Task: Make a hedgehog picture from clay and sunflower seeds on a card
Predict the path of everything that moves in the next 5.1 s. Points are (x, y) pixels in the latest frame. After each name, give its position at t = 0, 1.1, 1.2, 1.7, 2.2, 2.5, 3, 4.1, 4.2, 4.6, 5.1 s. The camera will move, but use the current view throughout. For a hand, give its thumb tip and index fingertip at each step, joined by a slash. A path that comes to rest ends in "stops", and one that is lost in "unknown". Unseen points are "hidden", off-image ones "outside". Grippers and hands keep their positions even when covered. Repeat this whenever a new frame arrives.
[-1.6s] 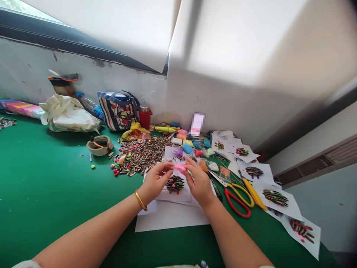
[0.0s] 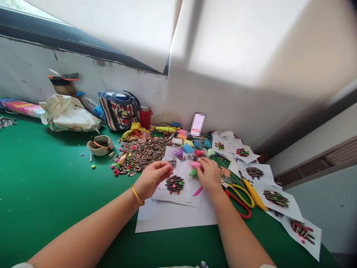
left hand: (171, 166)/(171, 165) (157, 159)/(181, 164) (152, 157)/(178, 162) (153, 158)/(177, 162) (152, 158)/(176, 160) (153, 158)/(177, 162) (153, 158)/(175, 161) (159, 156)/(166, 159) (163, 159)/(166, 161) (169, 165)/(168, 168) (169, 168)/(169, 171)
right hand: (198, 166)/(197, 161) (169, 188)/(163, 180) (165, 193)/(160, 181) (160, 206)/(158, 179) (164, 198)/(161, 176) (164, 199)/(160, 180) (166, 194)/(163, 178) (189, 172)/(186, 170) (187, 174)/(185, 172) (184, 177)/(182, 177) (182, 177)/(180, 176)

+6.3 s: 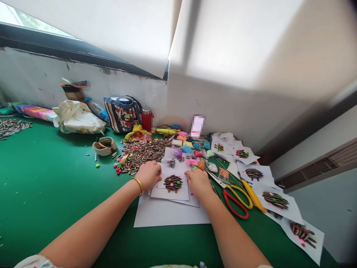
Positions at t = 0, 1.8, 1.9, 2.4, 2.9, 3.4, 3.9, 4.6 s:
card with seed hedgehog: (172, 184) (76, 191) (76, 191) (76, 191) (83, 185) (72, 191) stops
beige tape roll: (105, 147) (105, 147) (105, 147) (108, 135) (104, 135) stops
left hand: (160, 179)/(160, 176) (66, 170)/(63, 166) (89, 156)/(87, 149) (109, 138)/(106, 139) (86, 190)/(85, 198) (101, 166)/(97, 159) (126, 149)/(122, 148) (137, 146)/(133, 144)
right hand: (187, 175)/(185, 175) (178, 178)/(176, 177) (177, 179)/(175, 177) (176, 179)/(175, 178) (176, 182)/(173, 181) (175, 183)/(173, 182) stops

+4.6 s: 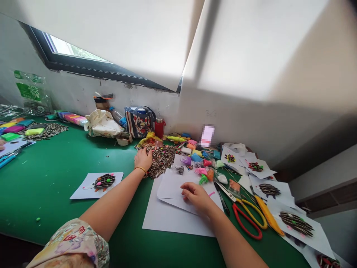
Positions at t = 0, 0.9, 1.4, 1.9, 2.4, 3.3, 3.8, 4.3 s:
card with seed hedgehog: (100, 185) (100, 185) (103, 171) (113, 163) stops
left hand: (151, 150)/(146, 148) (145, 193)/(138, 179) (131, 182)/(122, 172) (121, 190)/(120, 192) (137, 171)/(141, 169) (144, 171)/(146, 169) (152, 169)/(154, 167) (162, 178)/(164, 165)

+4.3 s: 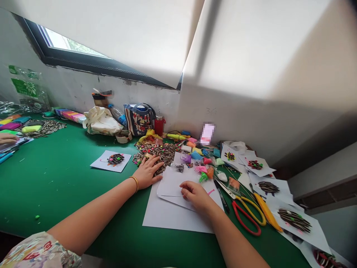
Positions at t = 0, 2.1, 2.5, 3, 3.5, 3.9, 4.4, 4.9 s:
black pen: (223, 201) (219, 187) (213, 195) (199, 179) (199, 182) (196, 186) (192, 189) (189, 199)
blank white card: (174, 185) (186, 191) (183, 187) (179, 186) stops
left hand: (162, 176)/(164, 163) (183, 198)/(187, 188) (174, 196)/(179, 185) (175, 196)/(179, 184) (175, 198)/(179, 182) (175, 199)/(179, 182) (174, 201)/(179, 181) (174, 197)/(178, 182)
right hand: (183, 190)/(180, 188) (222, 187)/(216, 181) (209, 196)/(208, 194) (201, 182)/(197, 178) (194, 178)/(191, 180) (185, 183)/(183, 183) (183, 187)/(182, 190) (178, 202)/(175, 202)

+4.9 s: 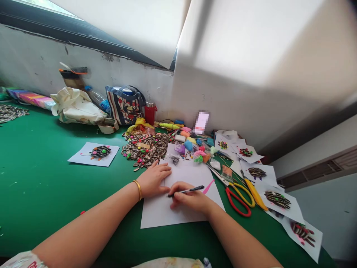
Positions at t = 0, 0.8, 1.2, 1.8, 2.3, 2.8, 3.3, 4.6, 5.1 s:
black pen: (187, 191) (187, 183) stops
right hand: (175, 196)/(172, 195) (178, 182)/(178, 185) (178, 182)/(178, 185) (177, 183)/(177, 186) (176, 184)/(176, 187) (179, 181)/(178, 184) (179, 180)/(178, 182) (177, 184)/(176, 187) (180, 183)/(179, 186)

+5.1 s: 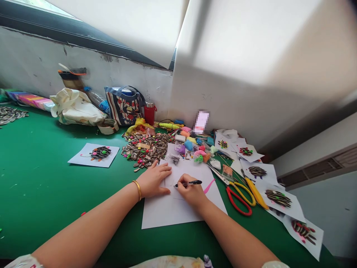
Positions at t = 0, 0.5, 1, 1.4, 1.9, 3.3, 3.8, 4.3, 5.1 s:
black pen: (189, 183) (191, 182) (189, 180) (189, 180) (190, 180) (191, 181) (189, 180) (189, 179) (198, 176)
right hand: (180, 183)/(180, 186) (183, 182)/(183, 185) (181, 179)/(179, 180) (180, 179)/(179, 181) (182, 179)/(180, 181) (183, 181)/(182, 184) (181, 179)/(179, 180) (181, 178)/(178, 179) (191, 175)/(190, 178)

